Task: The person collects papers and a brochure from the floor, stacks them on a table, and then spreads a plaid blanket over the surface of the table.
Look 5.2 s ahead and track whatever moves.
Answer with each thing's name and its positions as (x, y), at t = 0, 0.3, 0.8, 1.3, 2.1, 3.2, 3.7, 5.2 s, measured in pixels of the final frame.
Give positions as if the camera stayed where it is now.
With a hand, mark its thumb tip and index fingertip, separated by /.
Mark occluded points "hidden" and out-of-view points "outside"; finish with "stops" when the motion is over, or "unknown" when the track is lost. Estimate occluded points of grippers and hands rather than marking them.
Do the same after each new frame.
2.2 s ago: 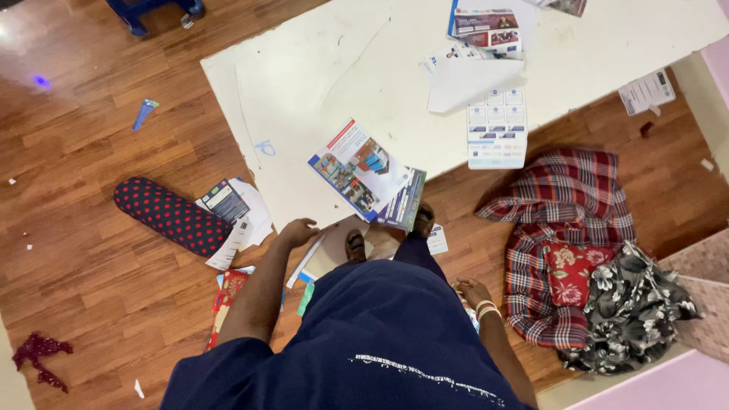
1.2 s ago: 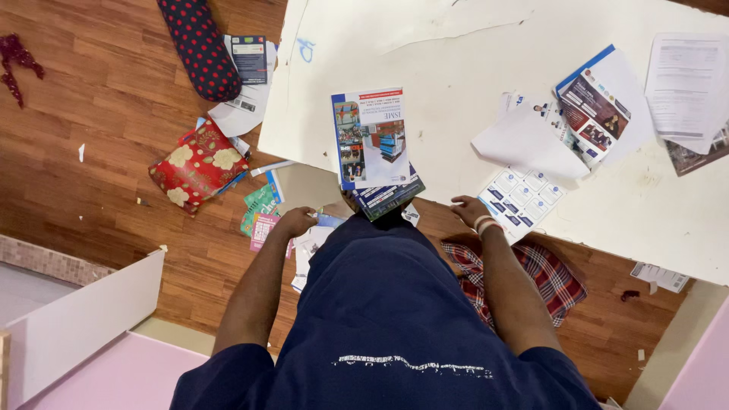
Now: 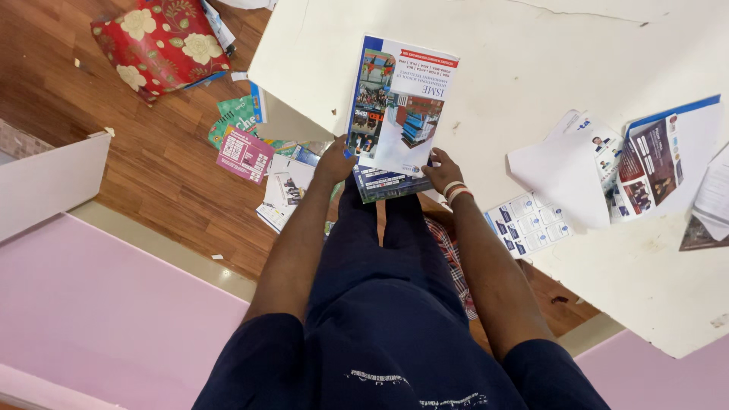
ISME brochure stack: (401, 108) (399, 103) (394, 126) (405, 130) (331, 168) (146, 223) (21, 191) outside
left hand: (354, 159)/(344, 136) (355, 147)/(339, 127) (358, 175)/(351, 169) (365, 175)/(358, 163) (326, 227)/(312, 208) (175, 287)/(161, 279) (61, 259)/(36, 259) outside
right hand: (424, 168)/(435, 149) (422, 154)/(433, 141) (431, 164)/(438, 153) (437, 175)/(445, 157) (381, 192)/(372, 165) (162, 227)/(156, 212) (3, 178)/outside outside

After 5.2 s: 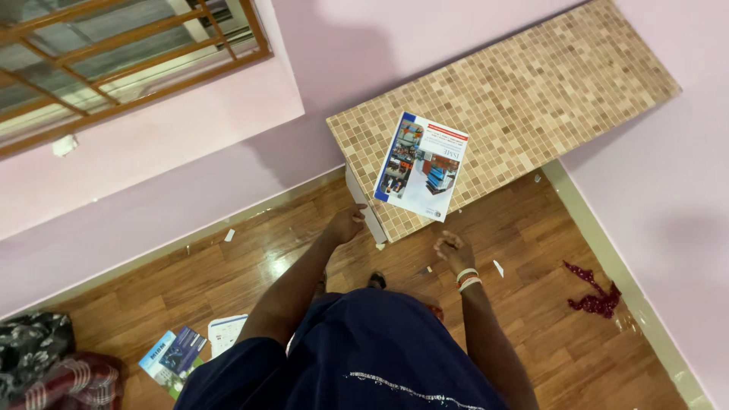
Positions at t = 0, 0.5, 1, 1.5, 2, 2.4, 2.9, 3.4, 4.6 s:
left hand: (365, 221)/(366, 202) (302, 323)/(295, 317) (289, 373)/(286, 371) outside outside outside outside outside outside
right hand: (439, 241)/(442, 230) (407, 286)/(402, 282) (365, 263)/(367, 263) (275, 290)/(275, 287) (217, 282)/(220, 279) (117, 296)/(121, 296) (109, 346)/(115, 345) outside outside

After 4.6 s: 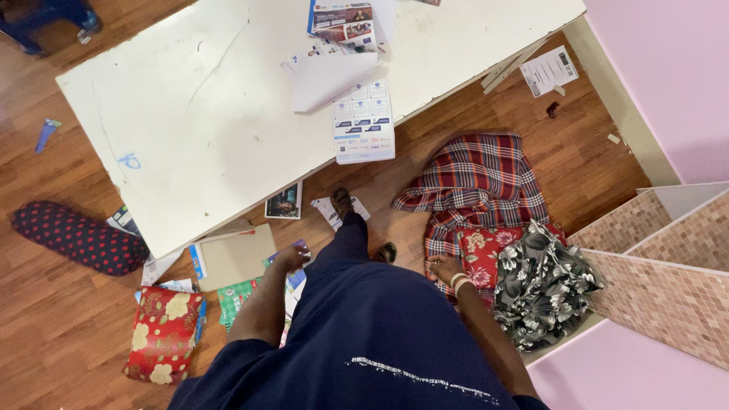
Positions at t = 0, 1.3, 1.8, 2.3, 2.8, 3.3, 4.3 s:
white and blue leaflet with logos: (363, 121) (363, 121) (366, 127) (370, 127) (346, 129) (308, 147) (265, 286)
left hand: (314, 258)/(312, 252) (325, 154)/(321, 147) (344, 149)/(340, 136) (348, 140)/(340, 126) (331, 139)/(328, 144) (311, 181)/(306, 180) (294, 322)/(290, 320)
right hand: (428, 261)/(426, 257) (395, 146)/(394, 145) (384, 130)/(393, 124) (390, 119)/(393, 117) (368, 108)/(363, 107) (326, 121)/(320, 116) (285, 262)/(275, 256)

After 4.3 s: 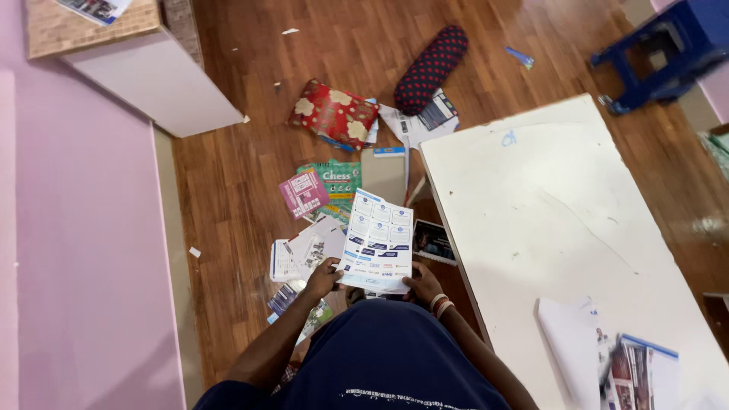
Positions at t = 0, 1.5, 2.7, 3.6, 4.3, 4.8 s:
white and blue leaflet with logos: (377, 243) (273, 107) (157, 4) outside outside outside
left hand: (344, 272)/(344, 266) (267, 156)/(266, 153) (171, 50)/(172, 51) (86, 10)/(88, 15) (100, 21)/(100, 26) (189, 87)/(191, 98)
right hand: (405, 279)/(409, 266) (315, 127)/(317, 124) (209, 9)/(210, 13) outside outside outside/(188, 6)

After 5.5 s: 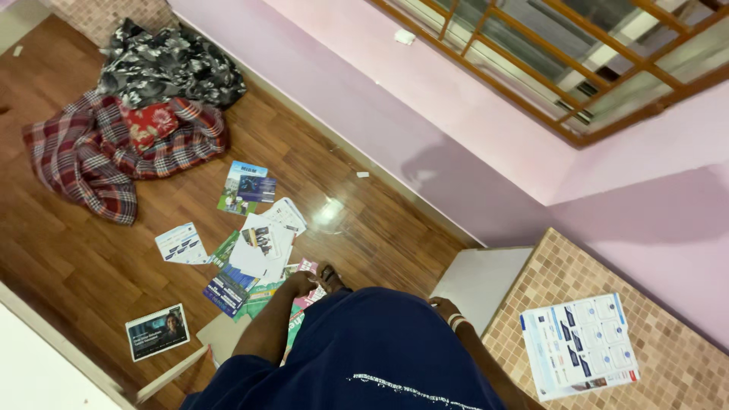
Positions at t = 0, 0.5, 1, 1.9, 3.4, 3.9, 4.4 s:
left hand: (323, 284)/(319, 277) (277, 291)/(273, 289) (255, 192)/(256, 183) (149, 198)/(146, 203) (59, 266)/(68, 267) outside outside
right hand: (422, 305)/(420, 303) (385, 240)/(383, 238) (364, 169)/(366, 171) (246, 147)/(251, 147) (15, 155)/(25, 158) outside outside

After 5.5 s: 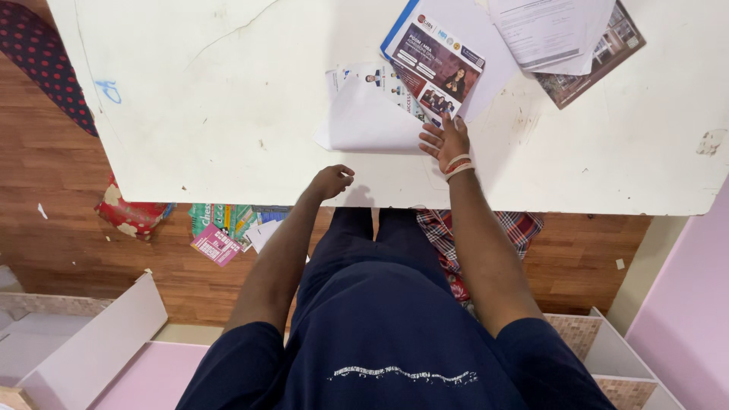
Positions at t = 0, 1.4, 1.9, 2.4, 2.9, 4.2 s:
maroon printed flyer: (436, 68) (357, 170) (355, 163) (345, 167) (330, 168) (291, 147)
white profile evaluation form: (370, 120) (370, 120) (384, 113) (371, 132) (360, 151) (340, 165)
left hand: (351, 180)/(351, 175) (314, 158)/(328, 164) (333, 185)/(334, 180) (326, 189)/(327, 181) (329, 170)/(340, 174) (318, 187)/(319, 183)
right hand: (445, 113)/(450, 114) (398, 170)/(387, 172) (406, 140)/(404, 127) (387, 165)/(382, 144) (351, 201)/(345, 174) (390, 126)/(394, 123)

